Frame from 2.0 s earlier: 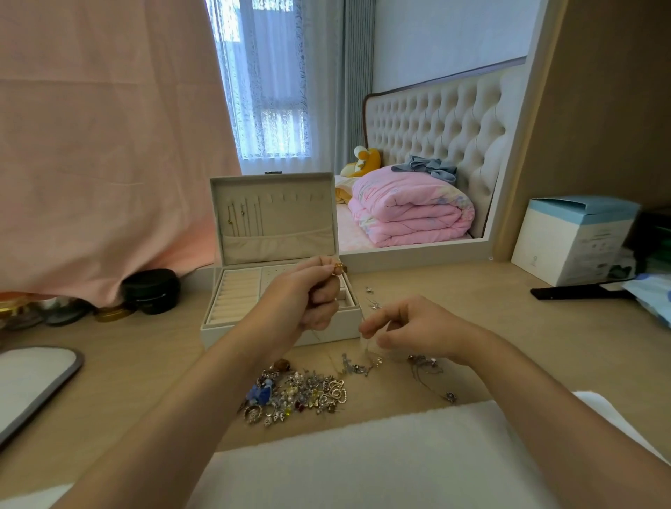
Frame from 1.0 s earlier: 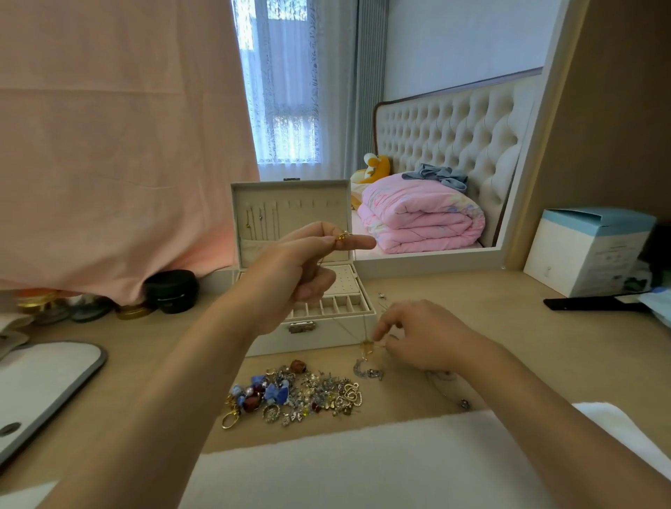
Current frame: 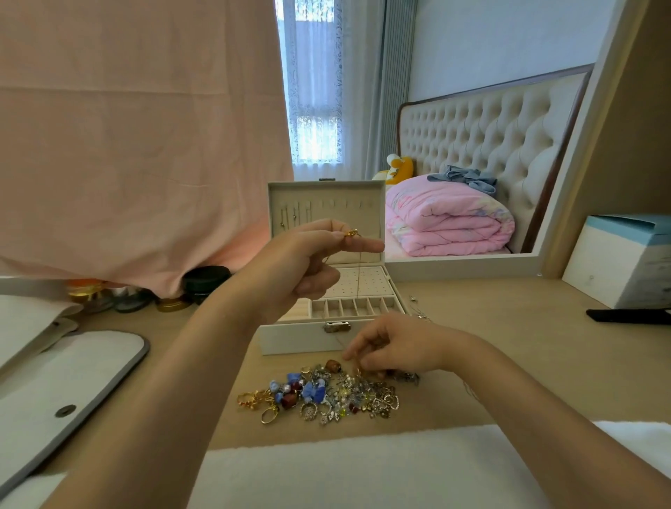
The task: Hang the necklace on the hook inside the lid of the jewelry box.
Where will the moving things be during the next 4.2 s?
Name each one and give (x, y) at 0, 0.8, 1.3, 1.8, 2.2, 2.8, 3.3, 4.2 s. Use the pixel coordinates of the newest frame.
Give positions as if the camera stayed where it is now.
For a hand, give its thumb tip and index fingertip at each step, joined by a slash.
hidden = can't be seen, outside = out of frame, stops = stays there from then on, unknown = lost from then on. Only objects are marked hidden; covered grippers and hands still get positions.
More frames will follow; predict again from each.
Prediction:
thin gold necklace with small charms: (359, 278) (217, 337) (182, 352) (197, 383) (257, 326) (171, 345) (184, 340) (294, 241)
thin gold necklace with pendant: (358, 294) (195, 348) (176, 351) (177, 365) (175, 372) (233, 372) stops
left hand: (340, 238)/(353, 241) (168, 317)/(171, 328) (179, 346)/(185, 363) (158, 353)/(170, 368) (155, 358)/(160, 368) (177, 331)/(180, 345) (186, 343)/(188, 349) (294, 231)/(301, 234)
right hand: (359, 362)/(343, 356) (228, 328)/(227, 342) (196, 338)/(199, 345) (200, 328)/(207, 337) (238, 269)/(232, 286) (160, 344)/(166, 344) (192, 317)/(189, 338) (289, 191)/(299, 217)

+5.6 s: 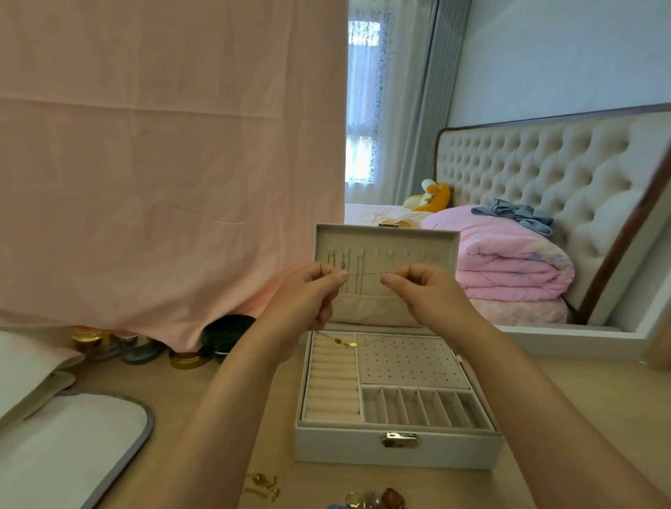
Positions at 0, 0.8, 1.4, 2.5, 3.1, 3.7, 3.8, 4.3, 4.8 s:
thin gold necklace with small charms: (346, 315) (373, 251) (377, 272) (377, 281) (380, 282) (376, 275) stops
left hand: (346, 274)/(339, 289) (355, 258)/(350, 275) (363, 282)/(368, 300) (379, 306)/(381, 310) (362, 304)/(370, 284) (365, 307)/(365, 290) (363, 306)/(365, 288) (313, 312)/(317, 302) (206, 447)/(212, 435)
right hand: (385, 275)/(382, 283) (390, 243)/(394, 253) (379, 281)/(372, 298) (376, 328)/(365, 327) (385, 276)/(380, 285) (377, 292)/(370, 281) (376, 295)/(366, 289) (327, 305)/(318, 296) (202, 454)/(191, 449)

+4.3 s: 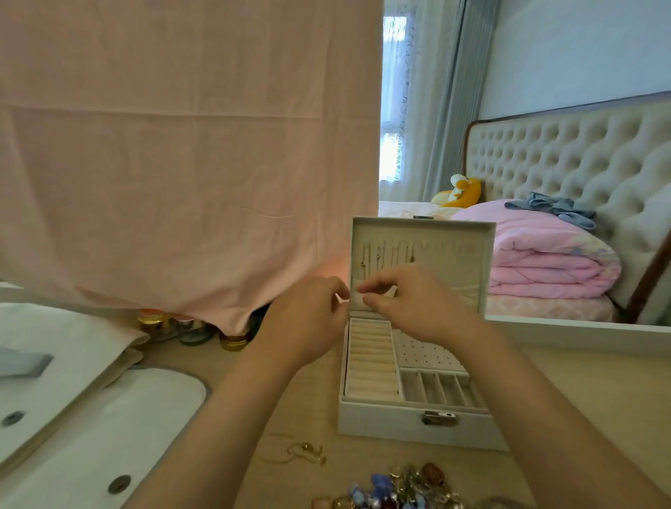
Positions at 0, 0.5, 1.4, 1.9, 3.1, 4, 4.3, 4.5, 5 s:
thin gold necklace with pendant: (301, 452) (301, 452) (279, 429) (269, 386) (415, 304) (404, 320) (403, 328) (410, 329) (405, 322)
left hand: (350, 299)/(353, 290) (255, 419)/(259, 409) (236, 397)/(252, 389) (240, 363)/(256, 371) (394, 327)/(393, 311) (399, 287)/(399, 308) (413, 289)/(423, 273) (426, 294)/(435, 293) (421, 290)/(415, 303)
right hand: (362, 292)/(354, 284) (254, 423)/(244, 419) (249, 414)/(249, 429) (306, 348)/(318, 379) (450, 291)/(442, 309) (427, 322)/(425, 338) (422, 302)/(415, 315) (426, 296)/(427, 317) (428, 296)/(432, 309)

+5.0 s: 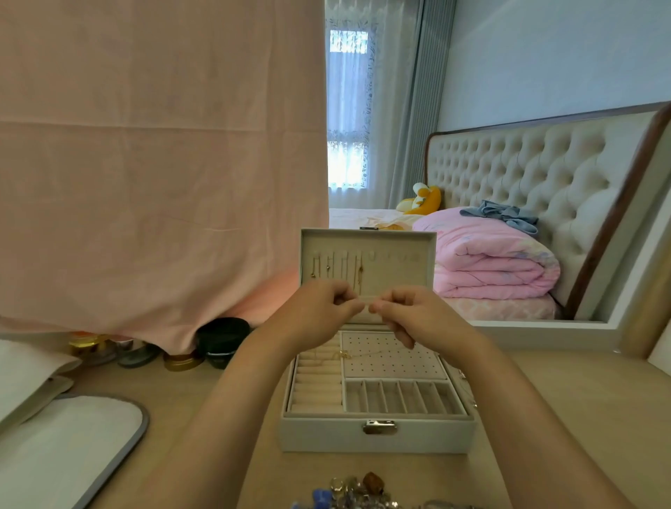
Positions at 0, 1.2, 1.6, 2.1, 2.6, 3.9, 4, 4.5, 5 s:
thin gold necklace with pendant: (354, 331) (373, 276) (373, 269) (379, 270) (370, 272) stops
left hand: (366, 300)/(360, 312) (362, 259)/(354, 280) (374, 295)/(371, 306) (388, 299)/(392, 287) (382, 297)/(381, 306) (358, 305)/(356, 289) (360, 304)/(358, 289) (377, 304)/(374, 283) (477, 366)/(477, 354)
right hand: (373, 305)/(376, 318) (381, 268)/(389, 284) (362, 284)/(356, 298) (380, 274)/(379, 287) (388, 311)/(370, 310) (369, 295)/(362, 294) (371, 295)/(364, 288) (403, 301)/(394, 291) (486, 387)/(479, 380)

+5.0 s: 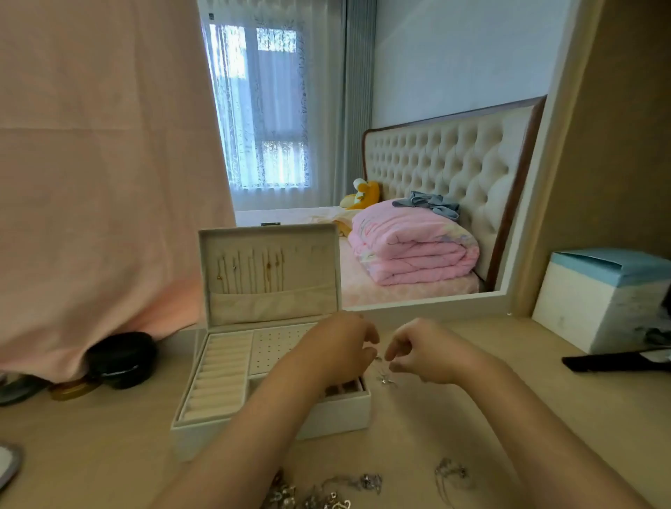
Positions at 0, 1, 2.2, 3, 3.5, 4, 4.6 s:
fine silver necklace with pearl: (384, 375) (384, 341) (282, 313) (275, 316) (265, 320) (289, 249) (293, 260)
left hand: (376, 345)/(379, 334) (399, 332)/(391, 325) (274, 283)/(275, 281) (270, 280)/(273, 286) (262, 281)/(258, 289) (273, 248)/(258, 275) (278, 256)/(274, 280)
right hand: (388, 363)/(384, 358) (393, 311)/(391, 324) (278, 288)/(273, 296) (291, 298)/(281, 299) (287, 285)/(281, 300) (299, 241)/(300, 243) (305, 260)/(305, 268)

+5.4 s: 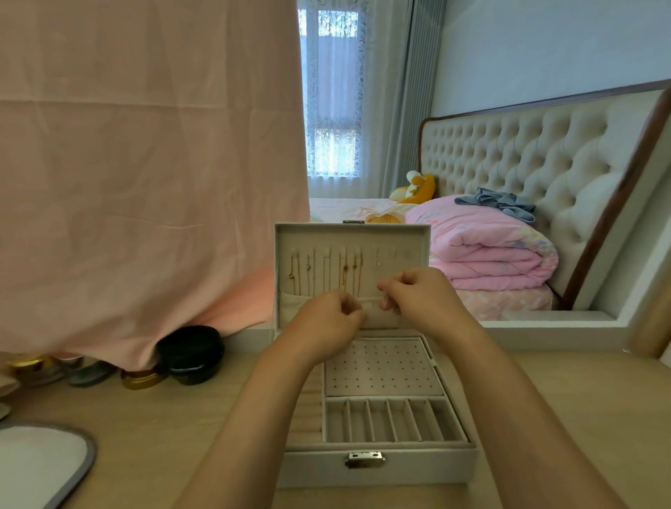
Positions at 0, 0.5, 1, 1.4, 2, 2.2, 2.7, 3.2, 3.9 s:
left hand: (368, 308)/(366, 305) (382, 301)/(387, 314) (360, 304)/(374, 291) (345, 306)/(353, 282) (356, 304)/(356, 294) (359, 305)/(357, 291) (416, 329)/(415, 314) outside outside
right hand: (381, 282)/(380, 304) (383, 285)/(373, 298) (358, 313)/(362, 329) (378, 271)/(375, 285) (371, 295)/(364, 297) (368, 299)/(359, 297) (421, 338)/(412, 333) outside outside

